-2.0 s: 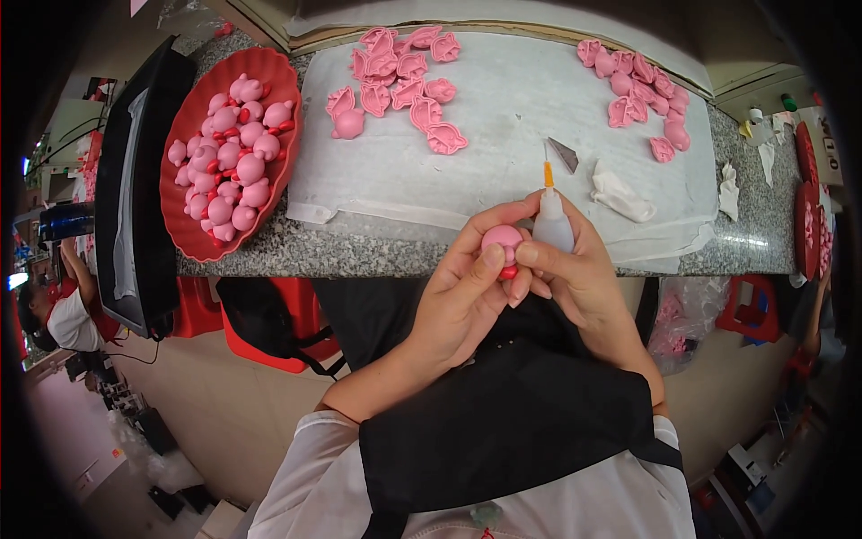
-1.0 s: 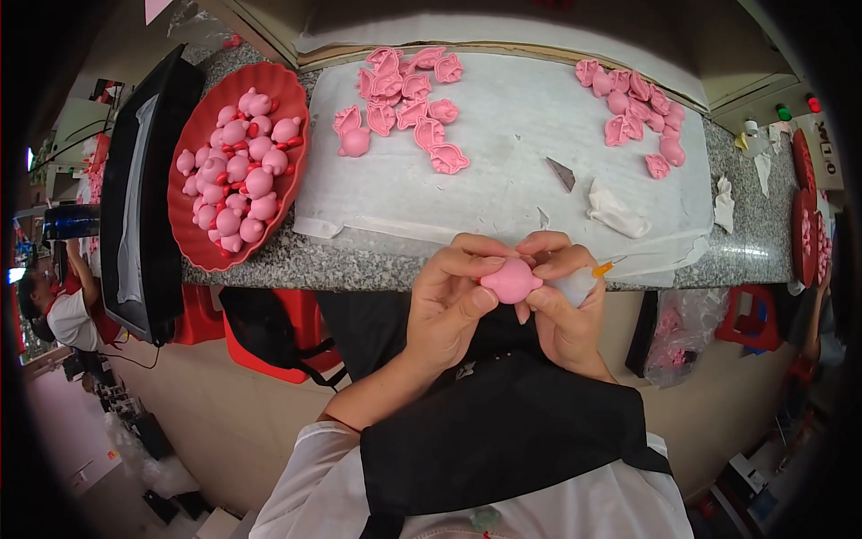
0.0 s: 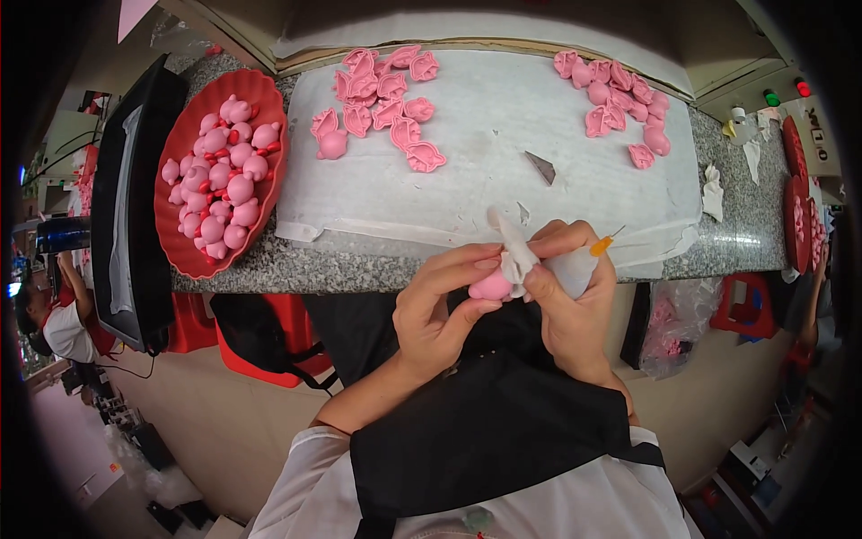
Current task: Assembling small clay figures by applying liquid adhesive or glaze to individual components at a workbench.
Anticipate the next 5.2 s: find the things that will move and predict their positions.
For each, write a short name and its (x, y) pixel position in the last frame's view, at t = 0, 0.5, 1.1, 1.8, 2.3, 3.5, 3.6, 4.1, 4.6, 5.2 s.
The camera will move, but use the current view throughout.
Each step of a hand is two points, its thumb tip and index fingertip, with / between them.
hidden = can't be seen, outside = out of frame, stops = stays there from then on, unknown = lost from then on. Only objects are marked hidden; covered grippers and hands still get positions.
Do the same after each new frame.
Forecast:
translucent glue bottle with orange nozzle: (574, 269) (581, 260) (551, 259) (542, 258) (601, 220) outside outside (583, 129) (582, 190) (545, 248)
round pink figure with red feet: (492, 284) (502, 267) (486, 268) (484, 275) hidden hidden hidden hidden hidden hidden
crumpled white tissue: (513, 253) (609, 191) stops
hollow pink figure half-shell: hidden hidden hidden hidden hidden hidden hidden hidden (471, 189) (485, 243)
red feet piece: hidden hidden hidden hidden hidden hidden hidden hidden (525, 174) (508, 241)
left hand: (499, 305)/(484, 264) (477, 280)/(484, 238) (487, 299)/(474, 251) (457, 252)/(504, 264) (233, 187)/(202, 157) (455, 134)/(433, 65) (445, 158)/(424, 82) (482, 75)/(472, 68) (467, 190)/(469, 162) (478, 255)/(480, 237)
right hand: (526, 266)/(538, 253) (536, 270)/(540, 238) (512, 271)/(517, 254) (500, 275)/(497, 254) (566, 218)/(565, 187) outside outside (566, 141)/(571, 126) (526, 181)/(528, 154) (492, 258)/(502, 232)

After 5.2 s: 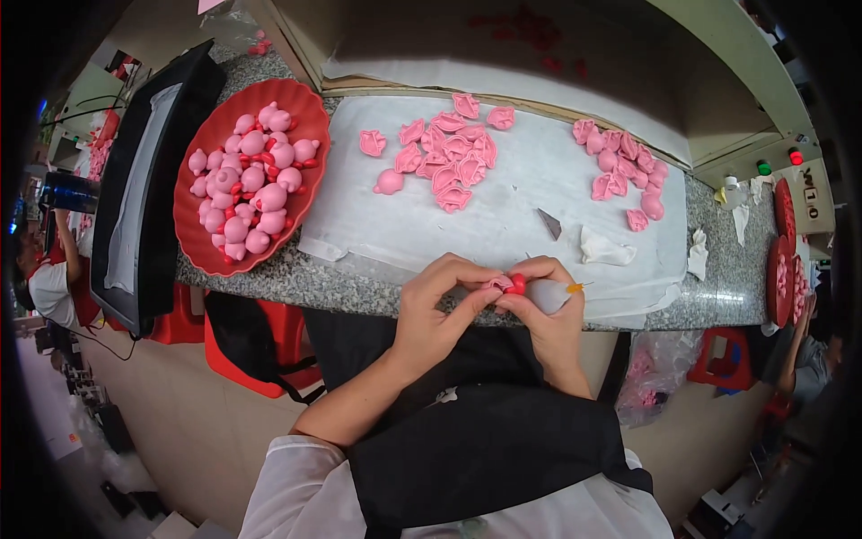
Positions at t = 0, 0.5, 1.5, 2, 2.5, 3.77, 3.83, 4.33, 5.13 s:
translucent glue bottle with orange nozzle: (548, 294) (543, 307) (549, 290) (553, 298) (553, 297) (563, 390) stops
hollow pink figure half-shell: (498, 284) (501, 286) (503, 287) (503, 291) (513, 298) (509, 313) stops
red feet piece: (517, 284) (516, 286) (520, 287) (521, 293) (522, 310) (497, 332) stops
left hand: (490, 294)/(495, 279) (490, 293)/(490, 275) (497, 285)/(503, 275) (499, 281)/(508, 274) (501, 325)/(513, 276) (477, 313)/(524, 289) unknown
right hand: (501, 298)/(513, 276) (505, 296)/(511, 280) (512, 298)/(514, 282) (508, 297)/(512, 284) (526, 301)/(520, 286) (517, 417)/(581, 384) (511, 418)/(579, 380) (510, 419)/(576, 384) (514, 419)/(579, 397)

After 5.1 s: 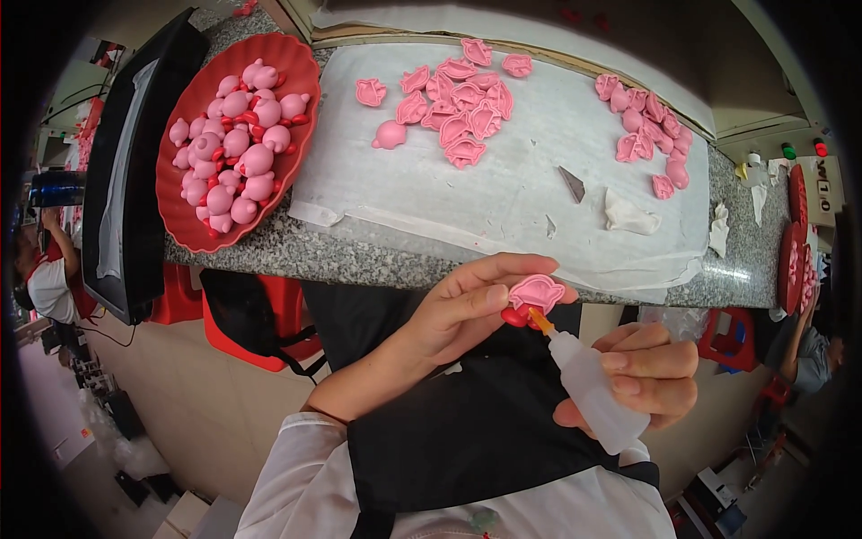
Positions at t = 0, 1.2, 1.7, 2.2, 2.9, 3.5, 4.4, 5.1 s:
translucent glue bottle with orange nozzle: (594, 388) (574, 390) (577, 387) (581, 387) (610, 380) (604, 376) (591, 384) (590, 384)
right hand: (536, 412)/(616, 394) (519, 400)/(593, 398) (524, 392)/(596, 393) (532, 392)/(592, 395) (554, 394)/(635, 384) (549, 389)/(627, 376) (535, 393)/(606, 387) (533, 394)/(608, 386)

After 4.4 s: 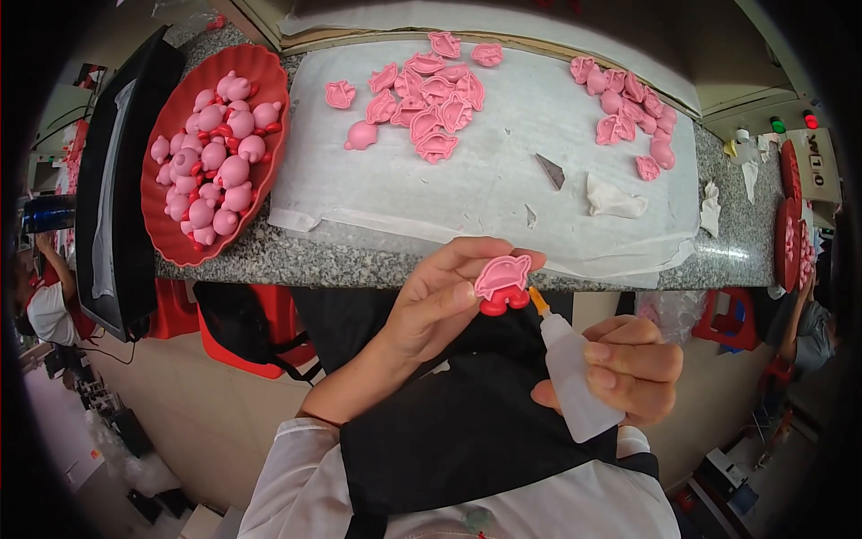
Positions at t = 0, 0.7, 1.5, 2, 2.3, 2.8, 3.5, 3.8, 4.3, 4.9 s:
translucent glue bottle with orange nozzle: (576, 377) (575, 378) (579, 379) (593, 379) (595, 380) (581, 394) (573, 395) (566, 393) (568, 385) (562, 386)
right hand: (519, 389)/(591, 380) (517, 390)/(593, 379) (525, 392)/(600, 382) (535, 400)/(618, 378) (538, 403)/(621, 379) (525, 417)/(607, 394) (518, 418)/(599, 396) (513, 417)/(589, 394) (513, 404)/(593, 385) (511, 405)/(586, 389)

